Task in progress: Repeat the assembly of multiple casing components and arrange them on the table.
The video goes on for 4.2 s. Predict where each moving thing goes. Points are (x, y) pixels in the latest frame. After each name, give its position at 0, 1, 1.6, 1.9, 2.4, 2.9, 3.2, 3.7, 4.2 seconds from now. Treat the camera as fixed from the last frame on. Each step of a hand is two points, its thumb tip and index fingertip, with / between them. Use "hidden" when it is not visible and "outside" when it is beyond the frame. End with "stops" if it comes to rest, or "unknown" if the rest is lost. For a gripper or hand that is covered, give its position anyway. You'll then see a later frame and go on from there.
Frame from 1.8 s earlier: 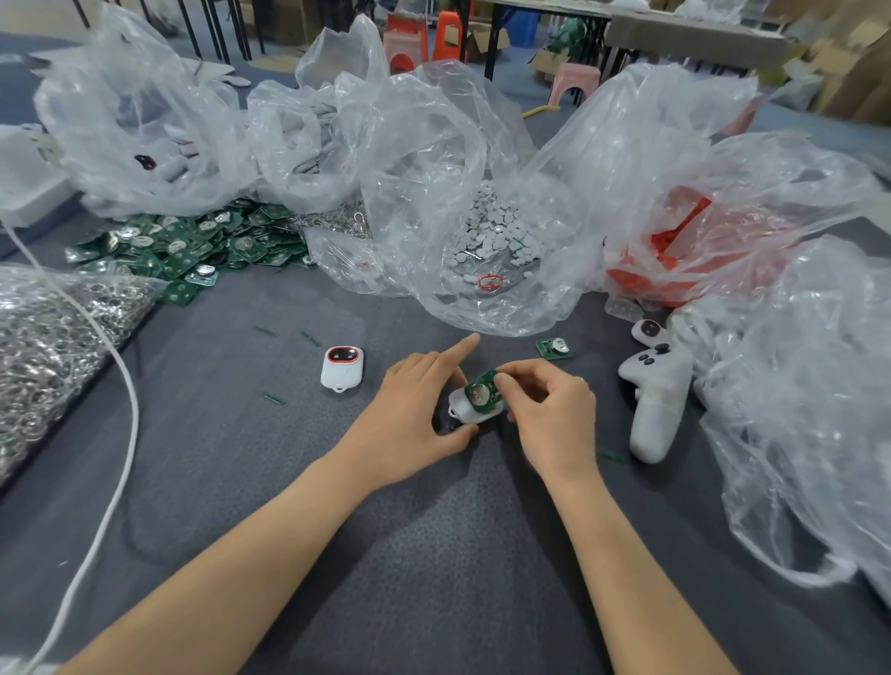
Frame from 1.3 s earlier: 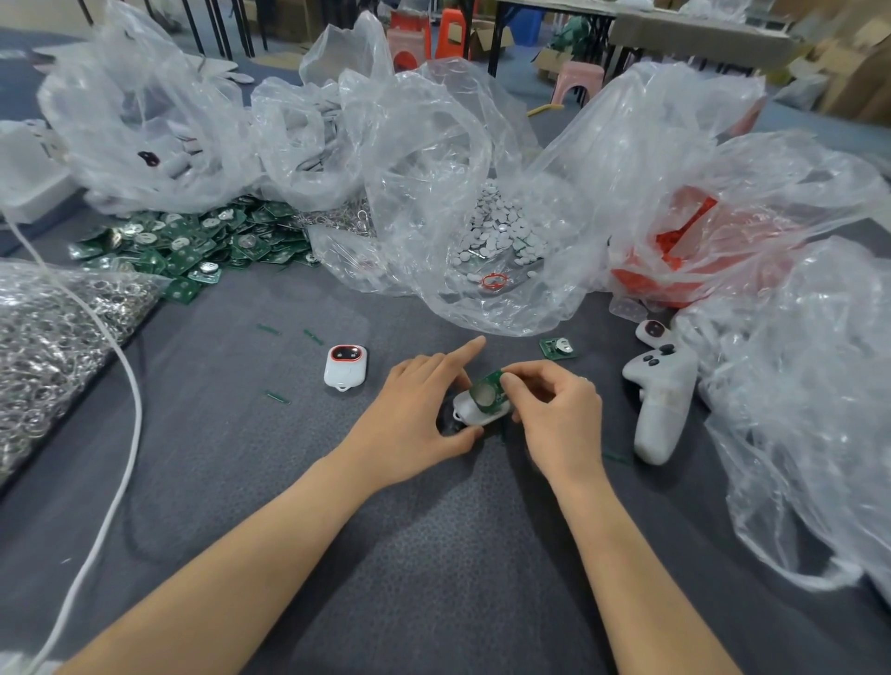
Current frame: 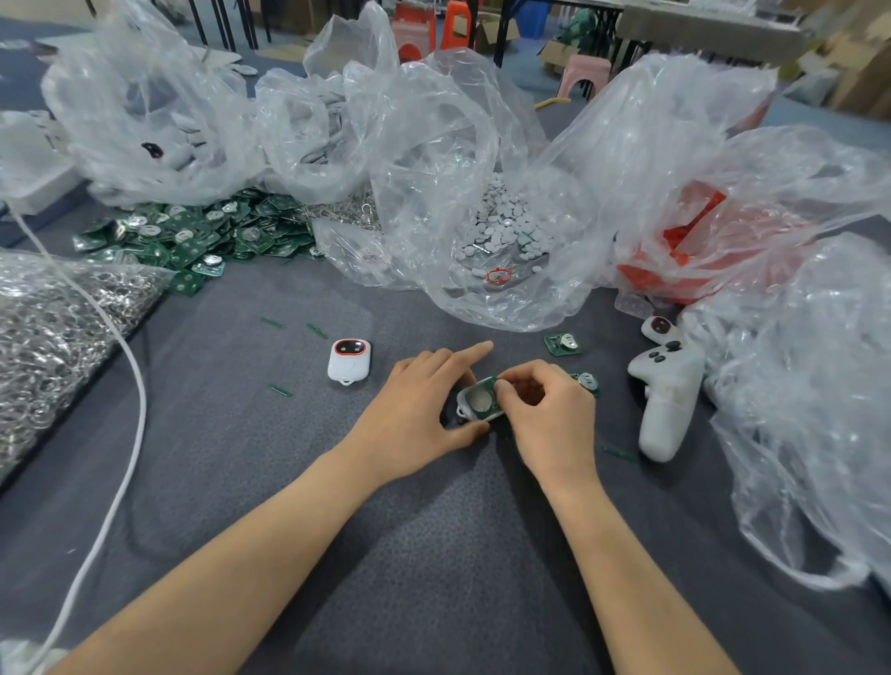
white casing shell with red-rimmed black face: (476, 404) (476, 404) (487, 392) (487, 384) (471, 378) (473, 373) (477, 372) (476, 375) (422, 337)
green circuit board with coin cell: (483, 398) (483, 398) (488, 391) (488, 384) (472, 373) (474, 374) (479, 372) (478, 374) (424, 333)
left hand: (490, 422)/(492, 338) (490, 424)/(474, 396) (484, 419)/(469, 405) (493, 409)/(484, 359) (466, 380)/(478, 366) (463, 385)/(474, 374) (467, 386)/(477, 376) (472, 390)/(479, 376) (438, 342)/(448, 312)
right hand: (501, 383)/(496, 383) (499, 383)/(498, 382) (502, 377)/(506, 363) (504, 373)/(499, 362) (479, 374)/(480, 358) (483, 378)/(483, 366) (486, 377)/(486, 366) (487, 381)/(487, 367) (429, 283)/(424, 283)

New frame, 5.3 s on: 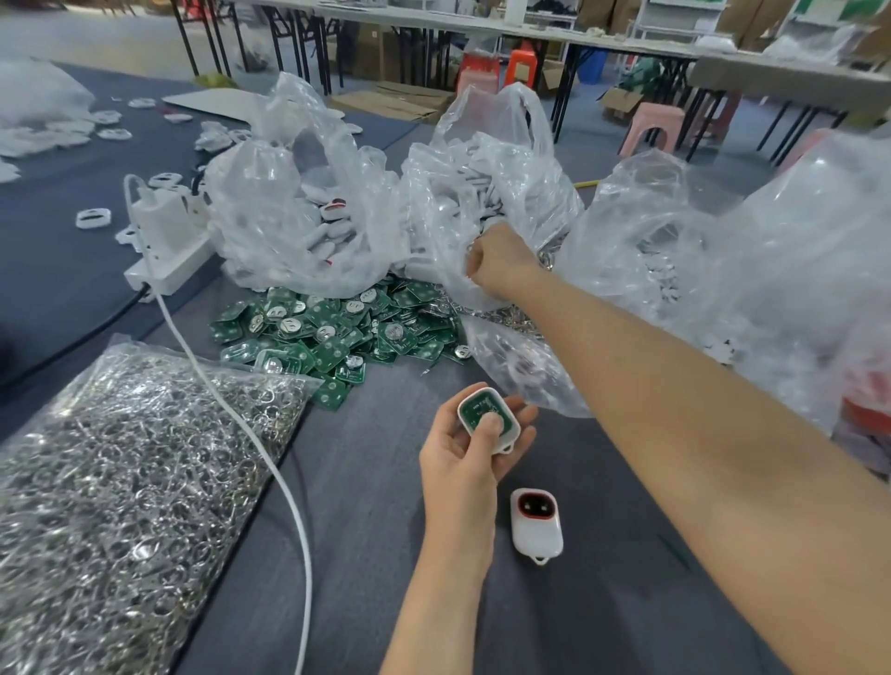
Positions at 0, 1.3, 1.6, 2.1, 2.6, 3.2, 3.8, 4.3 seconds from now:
white casing shell with red-rimmed black face: (489, 420) (722, 636) outside outside outside outside outside outside
green circuit board with coin cell: (484, 415) (718, 624) outside outside outside outside outside hidden
left hand: (489, 418)/(491, 391) (661, 578)/(689, 546) outside/(722, 646) outside/(753, 625) outside outside outside outside/(725, 640)
right hand: (481, 261)/(476, 271) outside/(857, 634) outside/(882, 674) outside outside outside outside outside/(661, 638)

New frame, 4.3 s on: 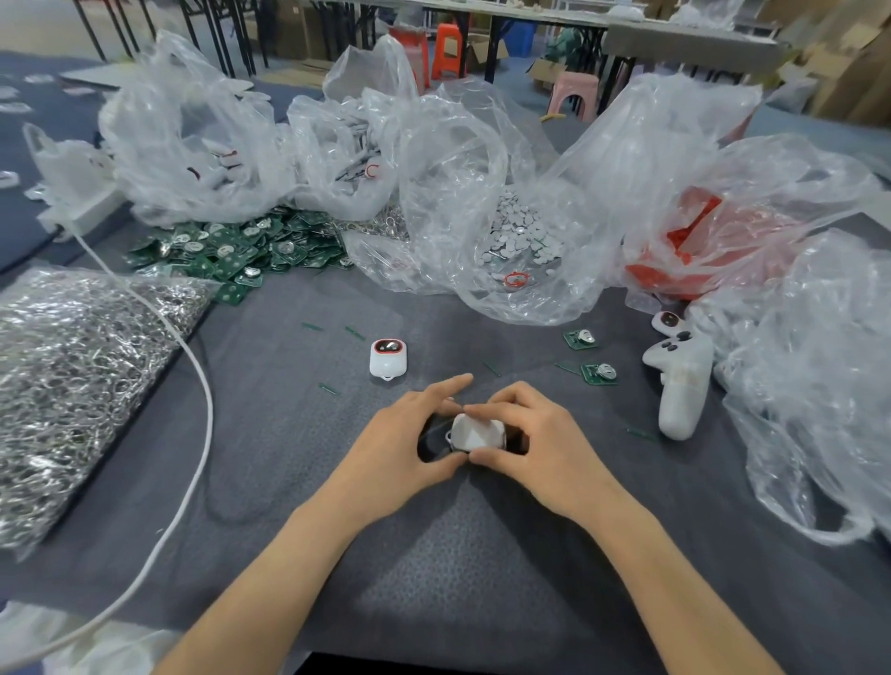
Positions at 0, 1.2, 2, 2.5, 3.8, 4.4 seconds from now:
white casing shell with red-rimmed black face: (473, 438) (485, 434) (482, 442) (487, 444) (477, 412) (486, 408)
white casing back cover: (477, 433) (543, 447) (487, 429) (491, 436) (479, 406) (487, 403)
left hand: (468, 456)/(477, 376) (488, 470)/(481, 388) (480, 460)/(475, 373) (480, 462)/(487, 412) (465, 428)/(471, 409) (480, 375)/(482, 388)
right hand: (466, 453)/(461, 404) (554, 446)/(539, 417) (501, 442)/(472, 410) (500, 448)/(482, 423) (479, 422)/(482, 417) (488, 386)/(479, 393)

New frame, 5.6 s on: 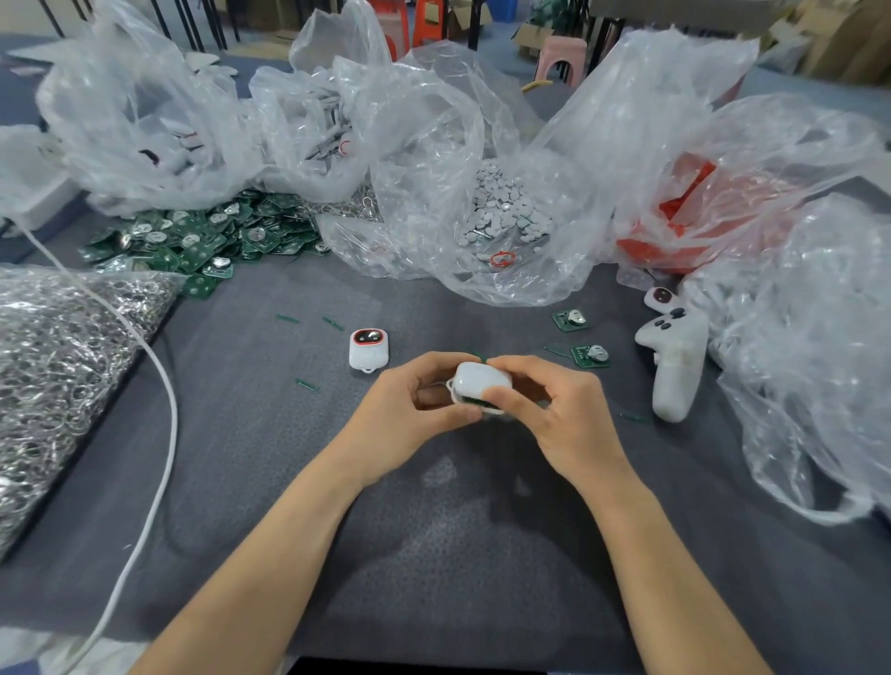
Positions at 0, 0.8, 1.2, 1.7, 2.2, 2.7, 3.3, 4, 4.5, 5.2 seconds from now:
white casing back cover: (482, 383) (516, 358) (499, 370) (479, 384) (477, 385) (477, 393) (479, 393) (466, 395) (465, 394) (470, 389)
left hand: (480, 414)/(482, 364) (473, 406)/(470, 363) (476, 406)/(471, 360) (482, 406)/(478, 362) (458, 388)/(465, 379) (468, 374)/(461, 393) (466, 383)/(455, 398) (468, 382)/(464, 391) (470, 386)/(475, 381) (455, 384)/(459, 383)
right hand: (483, 388)/(482, 365) (515, 366)/(520, 346) (508, 369)/(501, 348) (494, 383)/(483, 363) (489, 382)/(484, 366) (487, 390)/(484, 375) (482, 391)/(484, 380) (481, 387)/(478, 373) (479, 390)/(483, 383) (476, 387)/(484, 387)

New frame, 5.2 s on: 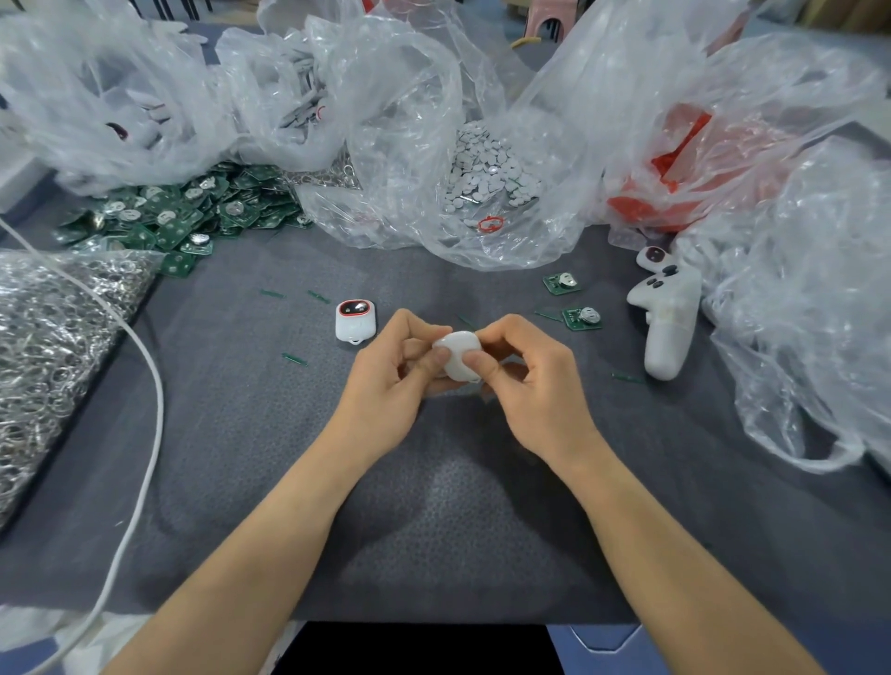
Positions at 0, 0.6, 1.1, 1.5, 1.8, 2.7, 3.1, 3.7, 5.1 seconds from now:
white casing shell with red-rimmed black face: (458, 358) (459, 343) (463, 364) (484, 328) (466, 340) (448, 370) (456, 381) (457, 374) (458, 371)
left hand: (443, 351)/(447, 349) (476, 360)/(461, 354) (464, 358)/(454, 381) (441, 357)/(475, 306) (451, 343)/(465, 318) (451, 336)/(465, 351) (463, 338)/(472, 381) (458, 343)/(494, 357) (457, 351)/(492, 354)
right hand: (464, 352)/(472, 353) (470, 345)/(464, 322) (474, 344)/(472, 364) (488, 331)/(483, 297) (478, 348)/(470, 312) (455, 357)/(458, 354) (461, 336)/(453, 388) (465, 352)/(462, 384) (461, 350)/(464, 383)

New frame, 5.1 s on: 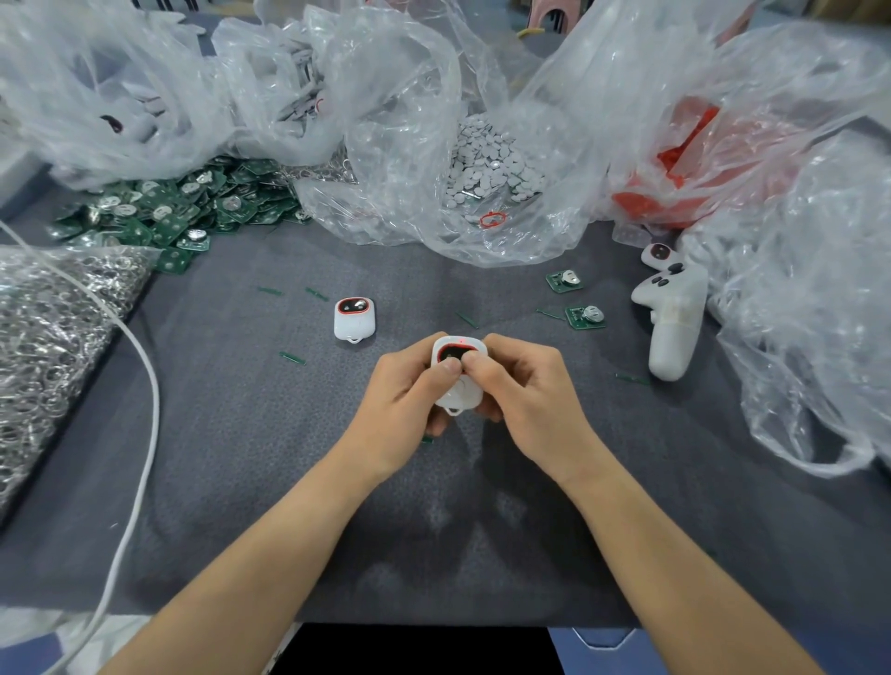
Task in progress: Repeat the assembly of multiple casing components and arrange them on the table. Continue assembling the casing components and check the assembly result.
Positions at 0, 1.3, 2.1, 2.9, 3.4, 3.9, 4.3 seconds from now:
white casing shell with red-rimmed black face: (458, 373) (463, 357) (393, 300) (413, 311) (426, 332) (415, 326) (413, 321)
assembled white casing with red-rimmed black face: (354, 319) (354, 319) (354, 319) (358, 315) (355, 307) (356, 308) (352, 301)
left hand: (457, 353)/(493, 356) (466, 372)/(479, 381) (336, 307)/(321, 279) (428, 331)/(426, 291) (444, 347)/(430, 301) (418, 336)/(408, 290) (401, 310)/(393, 274)
right hand: (462, 352)/(465, 385) (470, 339)/(471, 373) (395, 280)/(395, 317) (519, 301)/(514, 306) (606, 207)/(591, 210) (701, 157)/(670, 160) (673, 164)/(664, 163)

